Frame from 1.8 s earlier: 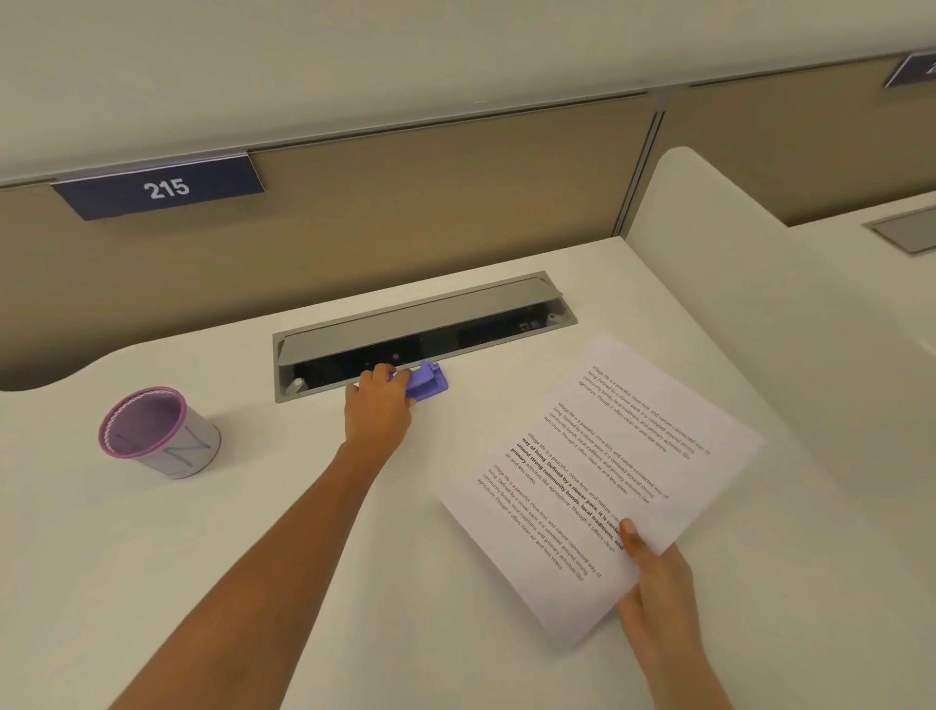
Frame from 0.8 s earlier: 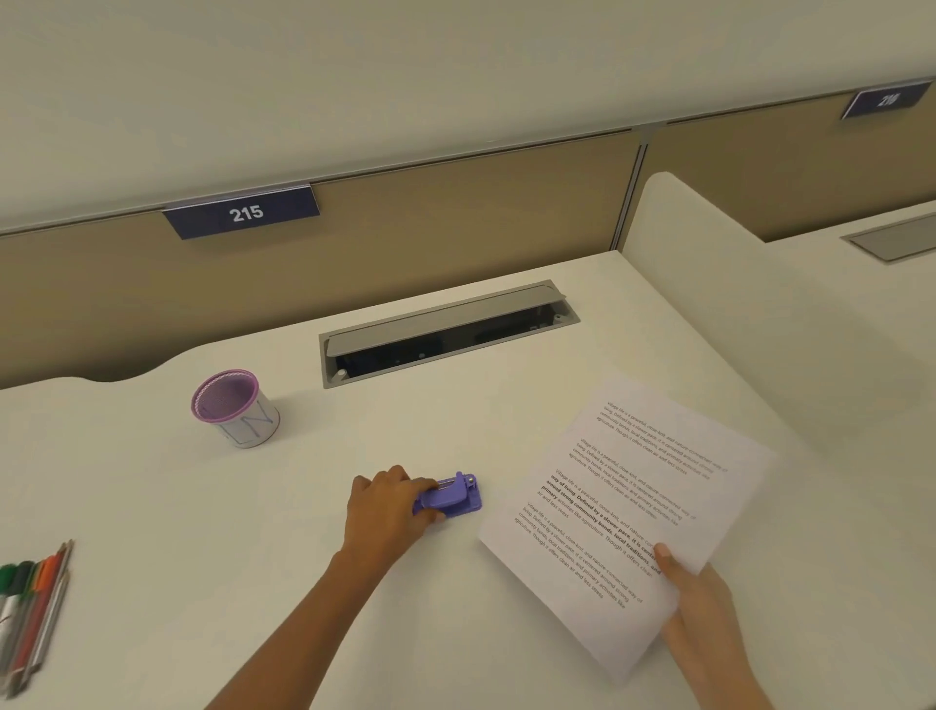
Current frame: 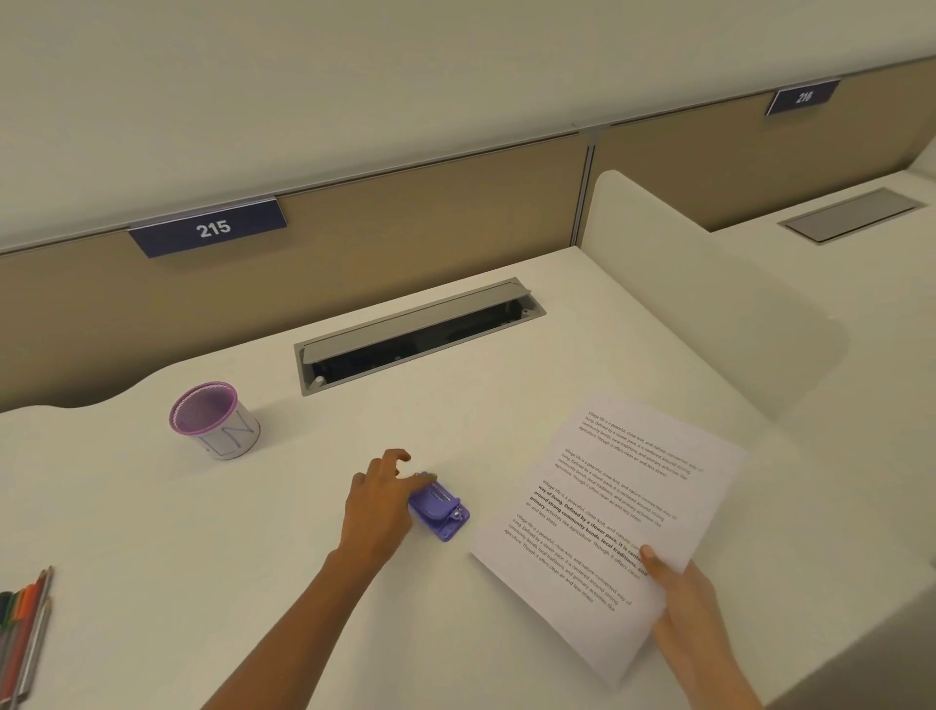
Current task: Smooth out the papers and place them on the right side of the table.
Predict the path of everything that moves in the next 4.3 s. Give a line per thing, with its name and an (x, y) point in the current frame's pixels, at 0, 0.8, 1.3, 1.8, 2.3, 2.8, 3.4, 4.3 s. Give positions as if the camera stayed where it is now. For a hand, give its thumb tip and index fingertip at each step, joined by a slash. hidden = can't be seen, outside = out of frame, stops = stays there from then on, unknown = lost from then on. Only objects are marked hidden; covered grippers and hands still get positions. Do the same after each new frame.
printed white paper sheets: (608, 527) (563, 513) (528, 499) (521, 503) (512, 499) (503, 506) (502, 510) (502, 514)
left hand: (397, 501)/(428, 478) (420, 490)/(420, 498) (417, 495)/(424, 497) (419, 494)/(425, 494) (420, 495)/(423, 493) (423, 496)/(419, 504) (412, 470)/(387, 476) (403, 460)/(380, 445)
right hand: (641, 553)/(639, 530) (604, 525)/(597, 507) (573, 498)/(561, 481) (561, 499)/(549, 482) (554, 494)/(542, 478) (542, 502)/(531, 488) (539, 502)/(528, 491) (539, 504)/(529, 495)

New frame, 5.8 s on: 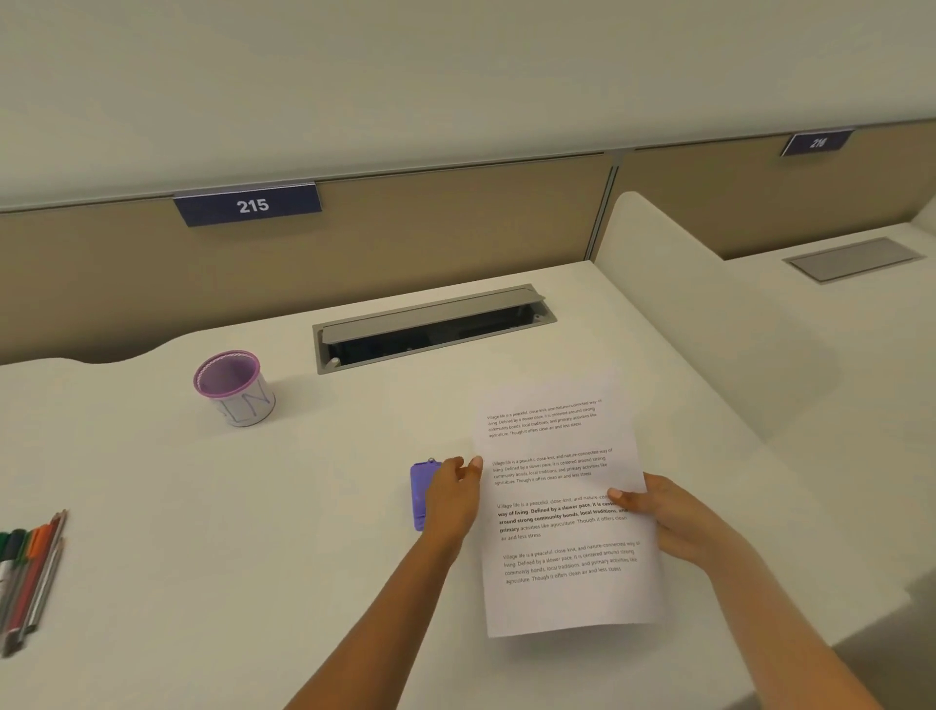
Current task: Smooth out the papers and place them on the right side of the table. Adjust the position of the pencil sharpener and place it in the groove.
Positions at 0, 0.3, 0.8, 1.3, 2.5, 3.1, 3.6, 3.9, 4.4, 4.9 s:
printed white paper sheets: (563, 501) (576, 503) (628, 428) (648, 398) stops
purple hole punch: (423, 493) (423, 493) (423, 493) (423, 493) (423, 493) (434, 483) (443, 493) (441, 479) (437, 415) (441, 382)
left hand: (479, 460)/(473, 470) (505, 474)/(514, 483) (575, 413)/(576, 420) (597, 381)/(601, 387) (491, 463)/(483, 455) (441, 496)/(436, 494) (427, 513)/(411, 479) (430, 497)/(406, 466) (425, 417)/(402, 409) (428, 373)/(408, 379)
right hand: (607, 500)/(591, 483) (618, 489)/(601, 475) (679, 408)/(670, 402) (695, 376)/(688, 372) (571, 406)/(559, 396) (447, 470)/(434, 461) (479, 488)/(463, 467) (478, 456)/(467, 445) (469, 401)/(466, 396) (470, 365)/(470, 373)

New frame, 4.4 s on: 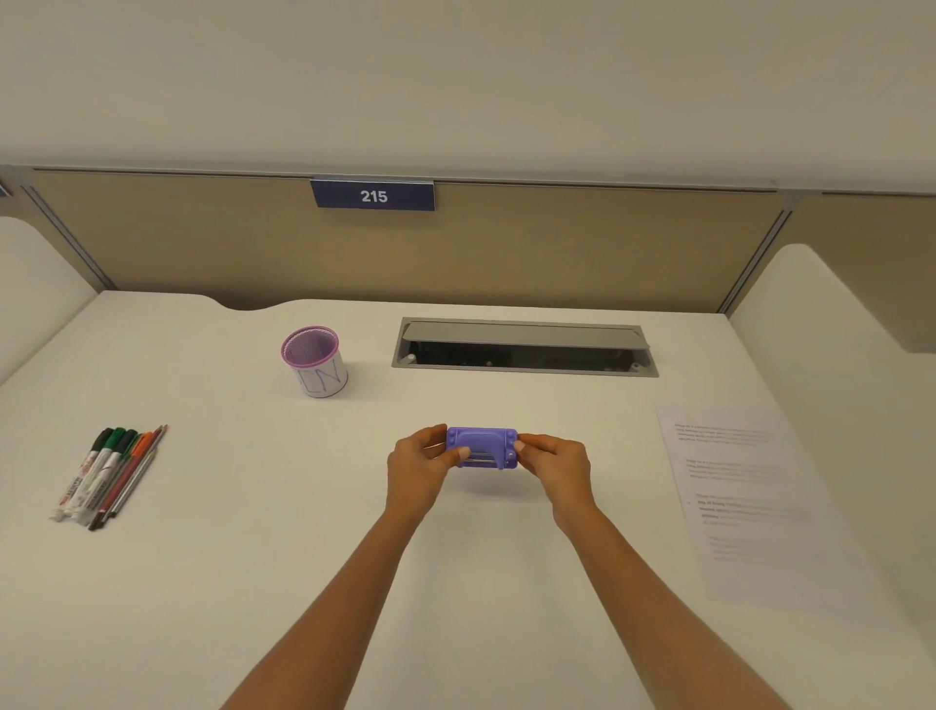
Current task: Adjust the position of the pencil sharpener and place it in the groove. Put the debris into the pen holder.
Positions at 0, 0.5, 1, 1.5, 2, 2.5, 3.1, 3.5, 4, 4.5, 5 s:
purple hole punch: (481, 447) (502, 410) (516, 385) stops
tiny white paper scrap: hidden hidden (465, 505) (465, 505) hidden hidden hidden hidden hidden (365, 471) (304, 356)
tiny white paper scrap: hidden hidden hidden hidden hidden hidden hidden hidden hidden (440, 469) (315, 357)
left hand: (465, 447)/(447, 430) (489, 399)/(470, 397) (501, 374)/(489, 375) (498, 379)/(487, 375) (453, 430)/(457, 418) (426, 521)/(436, 505) (438, 537)/(444, 524) (435, 549)/(439, 552) (416, 547)/(430, 540) (342, 473)/(353, 476) (283, 351)/(286, 352)
right hand: (519, 443)/(519, 436) (537, 401)/(535, 410) (546, 386)/(546, 394) (550, 381)/(547, 387) (532, 432)/(529, 425) (477, 500)/(469, 492) (475, 498)/(470, 500) (481, 502)/(467, 497) (474, 503)/(468, 500) (443, 470)/(440, 472) (315, 353)/(318, 352)

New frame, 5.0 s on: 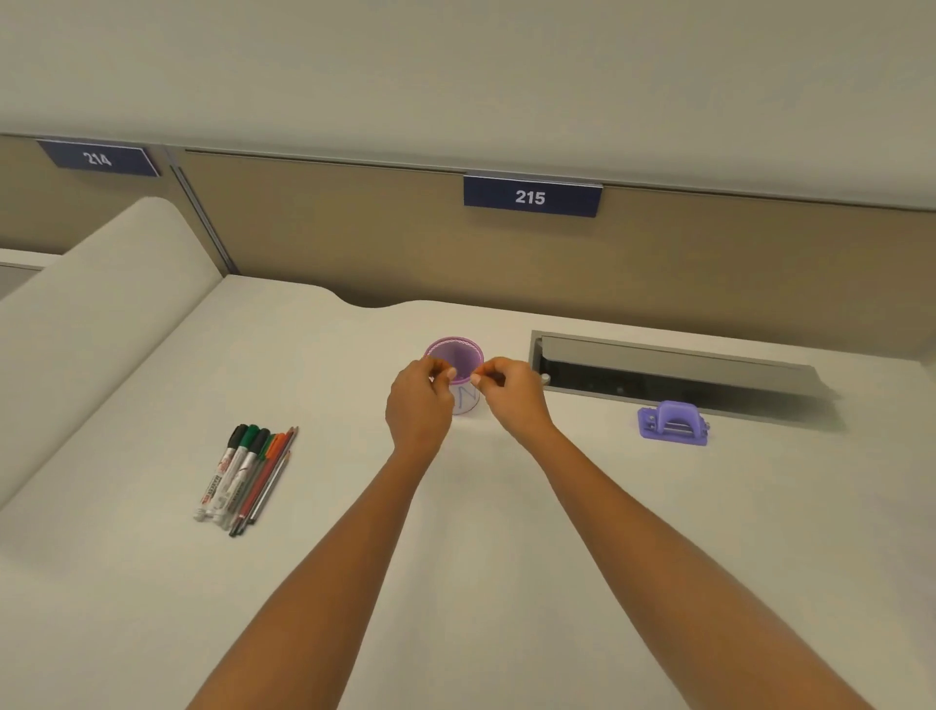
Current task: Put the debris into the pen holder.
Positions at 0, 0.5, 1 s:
left hand: (443, 370)/(443, 370) (438, 339)/(443, 340) (438, 341)/(439, 339)
right hand: (477, 375)/(476, 372) (466, 339)/(464, 339) (461, 348)/(462, 342)

